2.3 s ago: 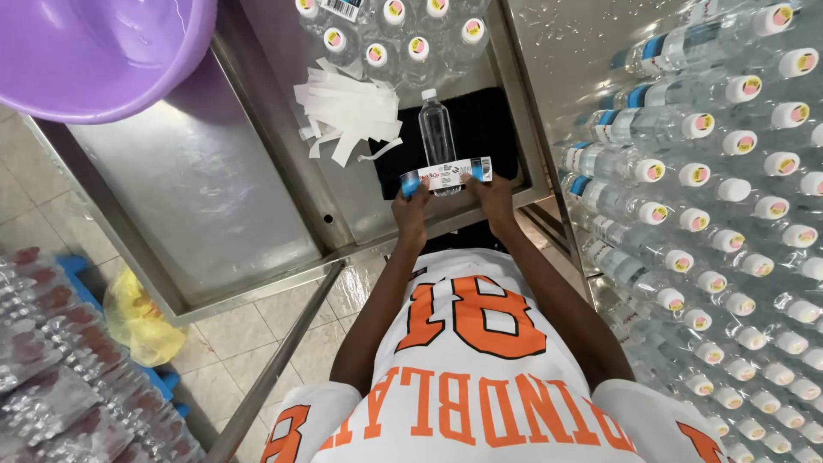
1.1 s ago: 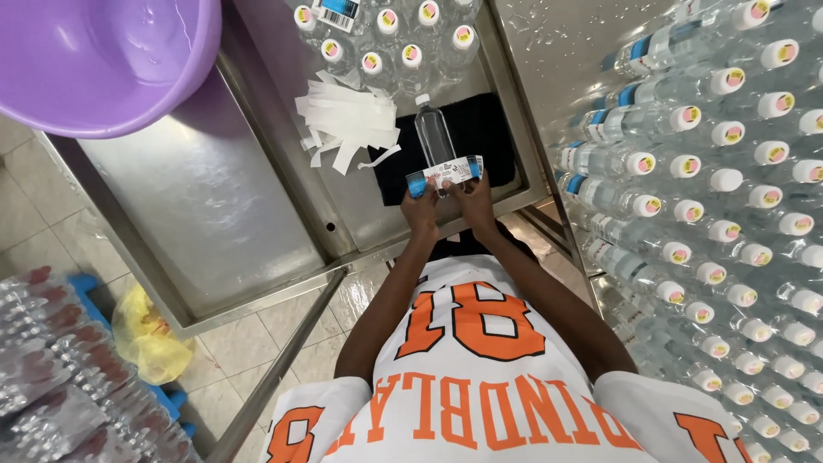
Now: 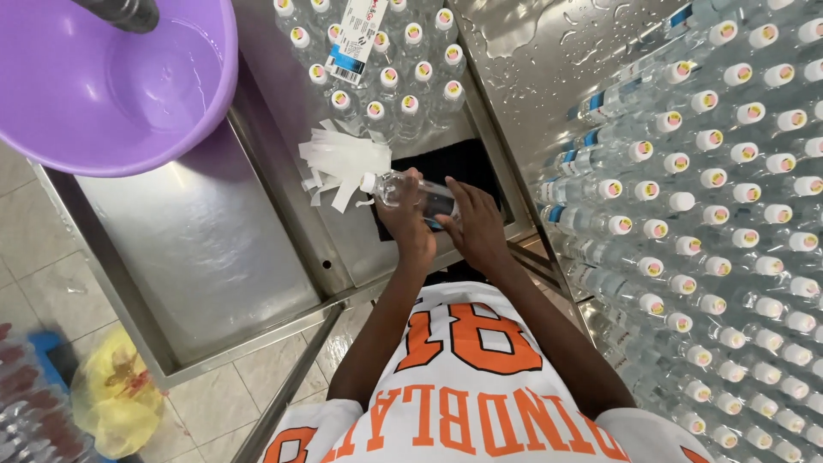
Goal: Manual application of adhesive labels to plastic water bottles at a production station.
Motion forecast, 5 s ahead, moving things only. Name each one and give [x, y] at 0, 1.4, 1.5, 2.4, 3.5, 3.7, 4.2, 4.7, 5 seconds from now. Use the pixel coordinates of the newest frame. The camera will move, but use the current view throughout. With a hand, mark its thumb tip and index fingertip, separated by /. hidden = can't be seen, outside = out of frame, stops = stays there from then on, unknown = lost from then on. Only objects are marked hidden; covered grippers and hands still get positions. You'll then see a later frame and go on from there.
clear plastic water bottle: [411, 194] [555, 176] [558, 175] [564, 162] hidden hidden hidden hidden hidden
blue and white adhesive label: [446, 210] [511, 188] [514, 186] hidden hidden hidden hidden hidden hidden
clear plastic water bottle: hidden hidden hidden hidden [483, 118] [465, 167] [412, 166] [436, 165] [409, 181]
left hand: [416, 172]/[394, 174] [521, 205]/[512, 165] [531, 211]/[515, 171] [538, 189]/[530, 154] [375, 202]/[375, 190] [364, 203]/[365, 193] [343, 174]/[339, 164] [354, 95]/[343, 66] [348, 87]/[352, 69]
right hand: [433, 218]/[449, 179] [568, 172]/[579, 135] [575, 170]/[586, 131] outside [506, 64]/[515, 71] [466, 117]/[483, 118] [403, 165]/[427, 155] [425, 189]/[453, 158] [405, 188]/[428, 171]

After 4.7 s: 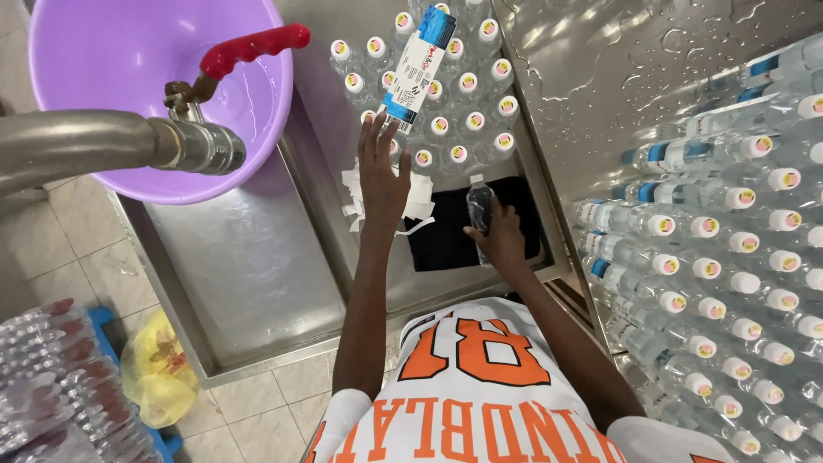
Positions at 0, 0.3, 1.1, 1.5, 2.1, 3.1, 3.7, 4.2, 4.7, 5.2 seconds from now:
clear plastic water bottle: [482, 219] [454, 231] [477, 234] [493, 248] stops
blue and white adhesive label: hidden [417, 68] [420, 73] [473, 143] [514, 233] [507, 242] [523, 270] [544, 232] [529, 252] [511, 274]
left hand: [405, 147]/[398, 120] [399, 133]/[404, 116] [377, 122]/[380, 110] [441, 171]/[422, 146] [495, 233]/[479, 214] [498, 235]/[487, 227] [512, 236]/[510, 215] [495, 238]/[489, 226] [499, 242]/[496, 231] [501, 242]/[499, 233]
right hand: [466, 228]/[497, 198] [446, 227]/[470, 207] [463, 228]/[490, 208] [530, 226]/[524, 194] [492, 241]/[515, 213] [501, 247]/[504, 232] [516, 246]/[526, 206] [608, 221]/[630, 208] [507, 254]/[522, 228] [500, 257]/[503, 241]

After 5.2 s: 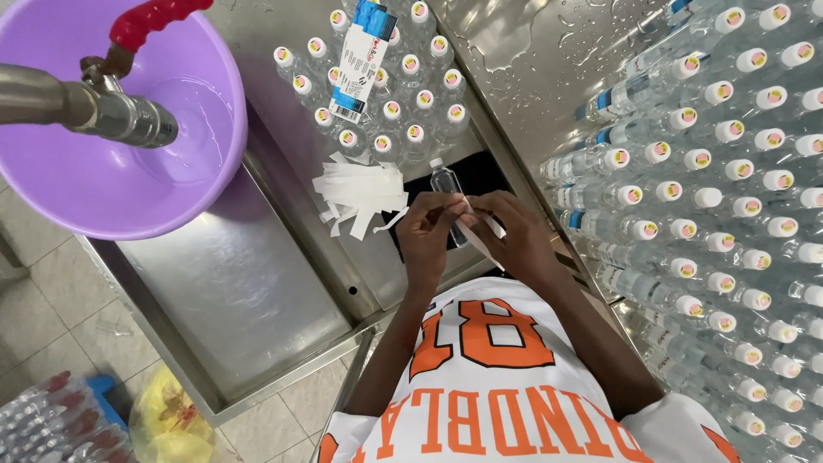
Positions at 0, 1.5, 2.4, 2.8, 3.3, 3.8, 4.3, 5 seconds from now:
blue and white adhesive label: [478, 231] [486, 214] [478, 214] [481, 206] [456, 224] [456, 189] [493, 193] [456, 222]
left hand: [462, 203]/[458, 195] [455, 213]/[440, 181] [454, 210]/[441, 188] [477, 228]/[466, 201] [445, 212]/[461, 197] [334, 191]/[343, 189] [423, 203]/[414, 188] [439, 225]/[435, 226]
right hand: [465, 218]/[465, 202] [522, 192]/[518, 195] [510, 198]/[506, 194] [479, 218]/[481, 210] [451, 224]/[452, 221] [516, 194]/[511, 195] [510, 194]/[504, 194] [479, 235]/[481, 224]

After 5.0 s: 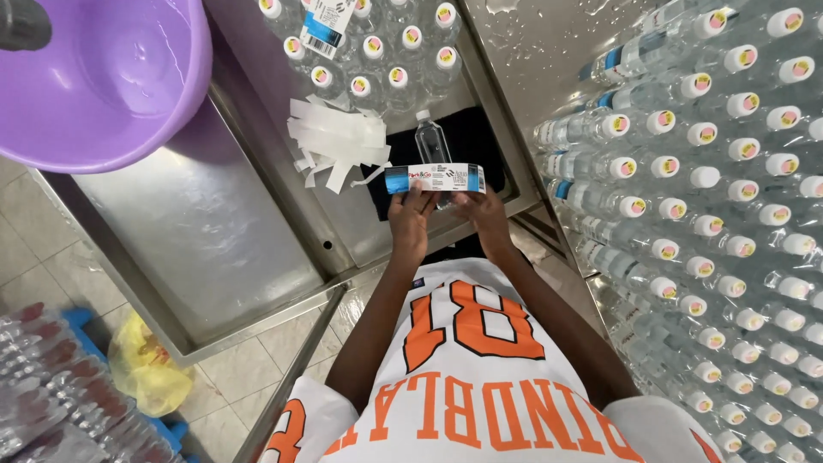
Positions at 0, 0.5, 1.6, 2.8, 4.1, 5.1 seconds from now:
clear plastic water bottle: [436, 157] [436, 157] [436, 157] [429, 179] [581, 183] [625, 193]
blue and white adhesive label: [435, 179] [442, 193] [443, 190] [481, 173] [519, 167] [541, 195]
left hand: [417, 181]/[414, 182] [425, 198]/[419, 202] [432, 192]/[425, 196] [420, 148]/[409, 151] [536, 238]/[535, 186] [560, 233]/[555, 167]
right hand: [458, 195]/[462, 183] [455, 187]/[462, 191] [454, 182]/[458, 186] [446, 214]/[463, 177] [562, 214]/[643, 150] [612, 227]/[676, 144]

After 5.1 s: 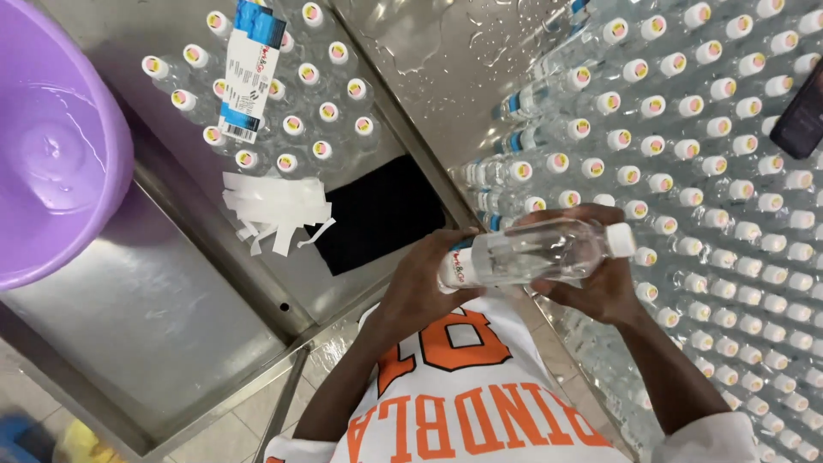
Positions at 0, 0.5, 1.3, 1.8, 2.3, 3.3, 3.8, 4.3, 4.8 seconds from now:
clear plastic water bottle: [534, 253] [535, 227] [524, 124] hidden hidden hidden hidden hidden hidden
blue and white adhesive label: [463, 264] [465, 219] hidden hidden hidden hidden hidden hidden hidden
clear plastic water bottle: hidden hidden hidden hidden outside [404, 209] [347, 231] [397, 203] [355, 217]
left hand: [487, 294]/[473, 234] [477, 248]/[472, 196] [377, 261]/[363, 232] [354, 259]/[338, 233] [330, 261]/[315, 240] [336, 282]/[330, 257] [304, 255]/[301, 244] [284, 216]/[283, 206] [258, 145]/[243, 129]
right hand: [526, 288]/[563, 213] [555, 264]/[554, 206] [544, 137]/[529, 106] [477, 24]/outside outside [383, 162]/[405, 162] [357, 236]/[364, 216] [388, 209]/[412, 188] [347, 222]/[368, 187]

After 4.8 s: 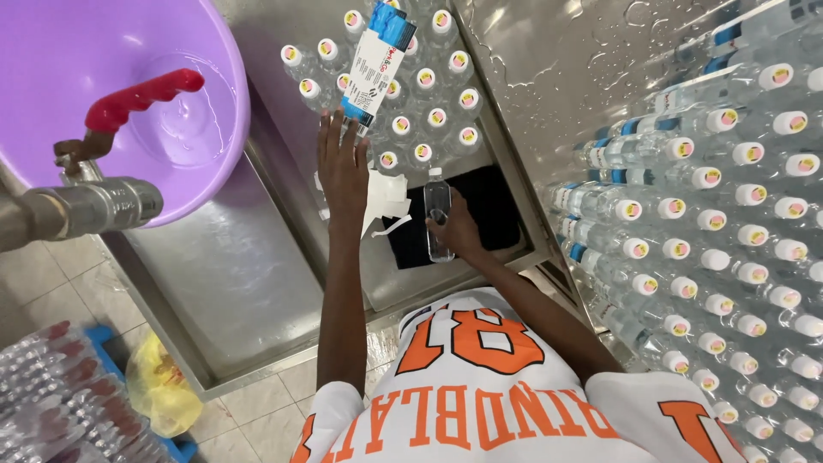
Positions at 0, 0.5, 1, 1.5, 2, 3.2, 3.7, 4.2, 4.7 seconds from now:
clear plastic water bottle: [438, 216] [466, 216] stops
blue and white adhesive label: [375, 67] [373, 67] [409, 144] [460, 184] [495, 239] [479, 259] [446, 237] [481, 242] [463, 257]
left hand: [367, 137]/[356, 120] [356, 127]/[356, 123] [361, 192]/[359, 182] [422, 219]/[411, 199] [451, 251]/[443, 231] [462, 263]/[459, 250] [403, 231]/[388, 210] [435, 236]/[432, 221] [482, 284]/[475, 239]
right hand: [429, 219]/[453, 188] [462, 213]/[480, 193] [543, 311]/[548, 307] [542, 356]/[539, 346] [512, 284]/[514, 269] [495, 244]/[488, 243] [508, 264]/[518, 260] [518, 234]/[516, 229] [473, 254]/[473, 248]

